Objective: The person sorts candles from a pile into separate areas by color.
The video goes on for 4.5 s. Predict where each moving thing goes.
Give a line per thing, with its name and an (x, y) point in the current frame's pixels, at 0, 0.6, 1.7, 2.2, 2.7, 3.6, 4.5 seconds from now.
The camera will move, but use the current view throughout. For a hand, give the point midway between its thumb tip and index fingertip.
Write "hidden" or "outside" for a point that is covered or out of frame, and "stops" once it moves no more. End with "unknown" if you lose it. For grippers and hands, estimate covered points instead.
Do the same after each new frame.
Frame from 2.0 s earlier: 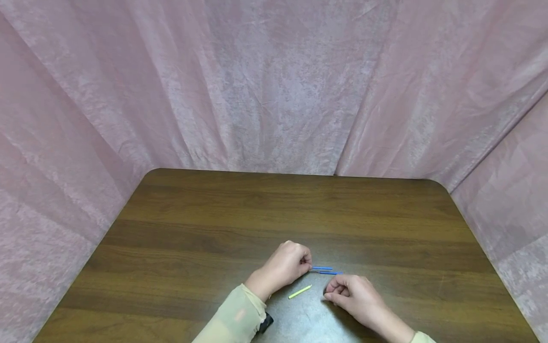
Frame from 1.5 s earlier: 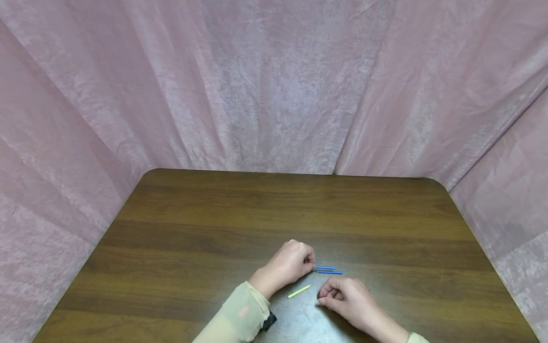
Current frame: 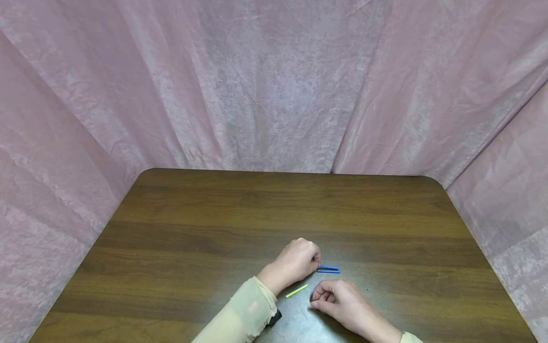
left hand: (312, 264) (309, 263) (308, 263) (305, 265) (301, 270) (294, 275) (290, 279)
right hand: (309, 302) (310, 302) (312, 299) (311, 295) (310, 292) (305, 286) (300, 279)

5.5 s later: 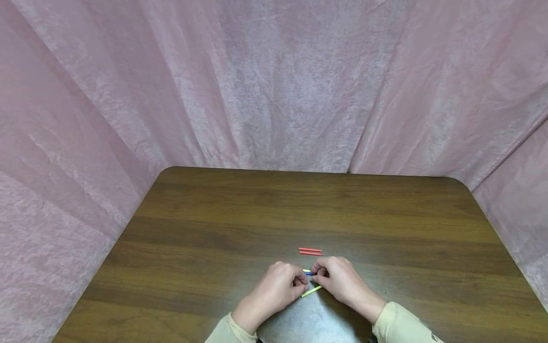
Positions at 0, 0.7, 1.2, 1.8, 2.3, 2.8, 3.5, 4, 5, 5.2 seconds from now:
blue candle: (310, 274) (309, 274) (309, 277) (309, 276) (308, 276) (309, 275) (321, 271) (332, 269) (341, 265) (341, 266)
right hand: (310, 276) (310, 276) (310, 277) (309, 276) (309, 276) (315, 275) (331, 272) (342, 269) (352, 266) (351, 266)

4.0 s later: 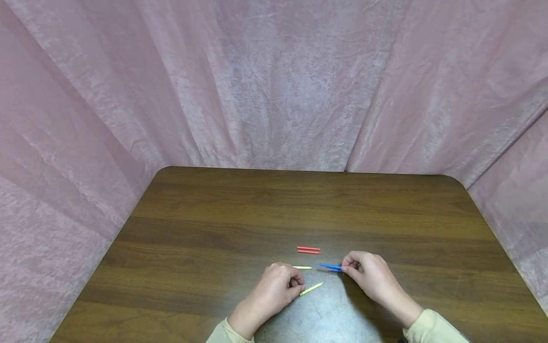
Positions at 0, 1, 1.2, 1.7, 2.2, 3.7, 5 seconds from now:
yellow candle: (312, 289) (312, 289) (312, 289) (312, 289) (312, 288) (314, 290) (303, 275)
left hand: (300, 286) (301, 289) (301, 290) (300, 292) (299, 293) (297, 291) (288, 276)

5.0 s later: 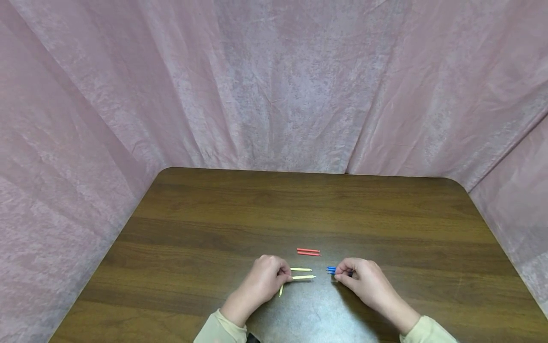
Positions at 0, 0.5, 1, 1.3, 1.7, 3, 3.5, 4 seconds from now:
yellow candle: (303, 277) (295, 271) (287, 266) (281, 264) (277, 265) (272, 266) stops
left hand: (288, 277) (280, 271) (272, 265) (267, 263) (262, 262) stops
right hand: (333, 276) (324, 281) (317, 282) (314, 282) (311, 280) (307, 274) stops

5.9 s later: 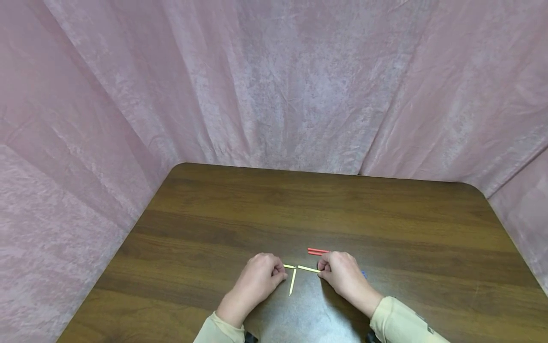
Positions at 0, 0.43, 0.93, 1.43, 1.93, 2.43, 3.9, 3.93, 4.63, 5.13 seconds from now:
yellow candle: (310, 269) (310, 269) (308, 269) (305, 269) (300, 266) (293, 266) (283, 267) stops
left hand: (282, 274) (287, 280) (289, 287) (288, 290) (288, 292) stops
right hand: (317, 273) (317, 272) (316, 272) (313, 270) (309, 267) (303, 266) (292, 267) stops

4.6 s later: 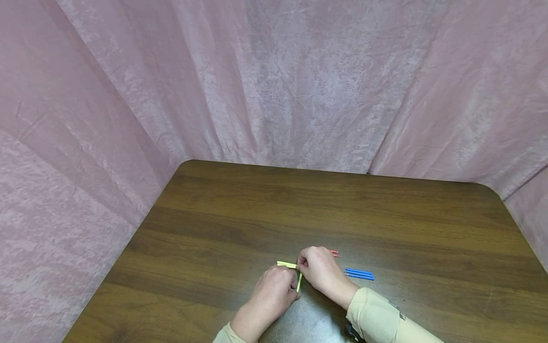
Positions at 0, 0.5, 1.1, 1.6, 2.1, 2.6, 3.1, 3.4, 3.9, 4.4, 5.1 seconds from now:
yellow candle: (300, 282) (300, 282) (300, 281) (304, 281) (307, 287) (309, 289) (306, 285) (304, 283) (300, 280) (296, 275) (292, 270)
left hand: (293, 294) (295, 295) (296, 293) (295, 293) (293, 290) (292, 290) (290, 285) (289, 282) (285, 277) (281, 272) (276, 268)
right hand: (300, 267) (300, 267) (304, 266) (305, 266) (307, 270) (311, 272) (315, 274) (317, 275) (317, 277) (317, 279) (319, 282)

